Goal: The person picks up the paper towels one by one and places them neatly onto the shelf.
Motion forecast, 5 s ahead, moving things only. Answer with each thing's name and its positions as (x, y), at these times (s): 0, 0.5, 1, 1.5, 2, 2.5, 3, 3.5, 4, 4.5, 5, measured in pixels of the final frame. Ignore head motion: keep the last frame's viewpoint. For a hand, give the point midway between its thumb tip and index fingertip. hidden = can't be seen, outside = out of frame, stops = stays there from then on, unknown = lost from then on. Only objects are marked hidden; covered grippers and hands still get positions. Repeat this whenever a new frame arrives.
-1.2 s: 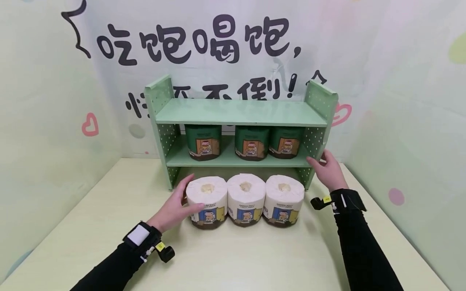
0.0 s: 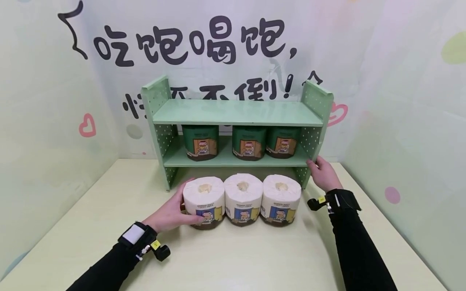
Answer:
white wrapped toilet paper roll: (204, 203) (202, 202) (199, 194) (205, 175) (217, 148) (231, 122) (234, 109) (242, 106) (246, 101) (259, 98) (272, 96)
left hand: (193, 197) (190, 197) (186, 189) (192, 167) (203, 141) (217, 115) (222, 102) (227, 99) (232, 96) (243, 97) (255, 96)

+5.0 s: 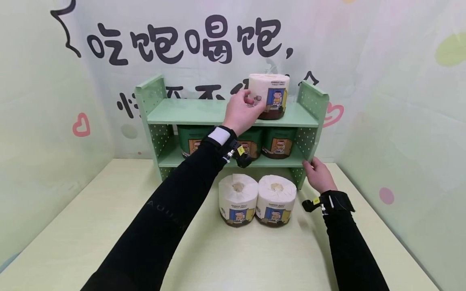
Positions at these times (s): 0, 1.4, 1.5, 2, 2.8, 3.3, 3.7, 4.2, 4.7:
white wrapped toilet paper roll: (268, 96) (281, 95) stops
left hand: (251, 96) (260, 99) (259, 99) (247, 105) (230, 148) (224, 176) (226, 189) (227, 192) (226, 193)

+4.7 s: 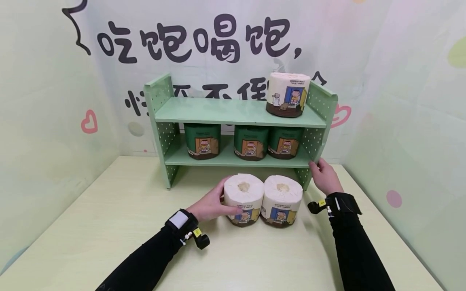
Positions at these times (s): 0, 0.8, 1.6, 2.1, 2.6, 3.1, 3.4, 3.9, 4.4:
white wrapped toilet paper roll: (243, 200) (242, 199) (237, 183) (237, 164) (238, 139) (235, 111) (237, 106) (240, 101) (242, 96)
left hand: (232, 193) (230, 191) (222, 173) (222, 153) (222, 127) (220, 100) (222, 95) (223, 93) (225, 90)

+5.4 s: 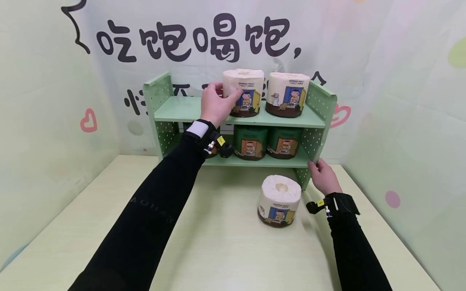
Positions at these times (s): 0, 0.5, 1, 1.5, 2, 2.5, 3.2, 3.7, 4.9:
left hand: (225, 87) (221, 90) (242, 123) (250, 159) (257, 178) (263, 192) (264, 199) (262, 199) (257, 192)

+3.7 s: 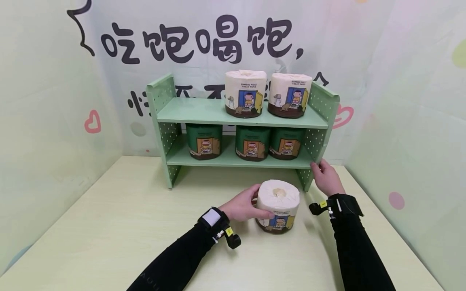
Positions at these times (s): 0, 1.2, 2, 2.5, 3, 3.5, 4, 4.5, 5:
white wrapped toilet paper roll: (277, 206) (273, 203) (260, 185) (240, 158) (208, 115) (197, 105) (197, 102) (197, 98) (198, 95)
left hand: (264, 200) (260, 193) (245, 173) (221, 144) (190, 102) (180, 91) (179, 91) (179, 87) (182, 84)

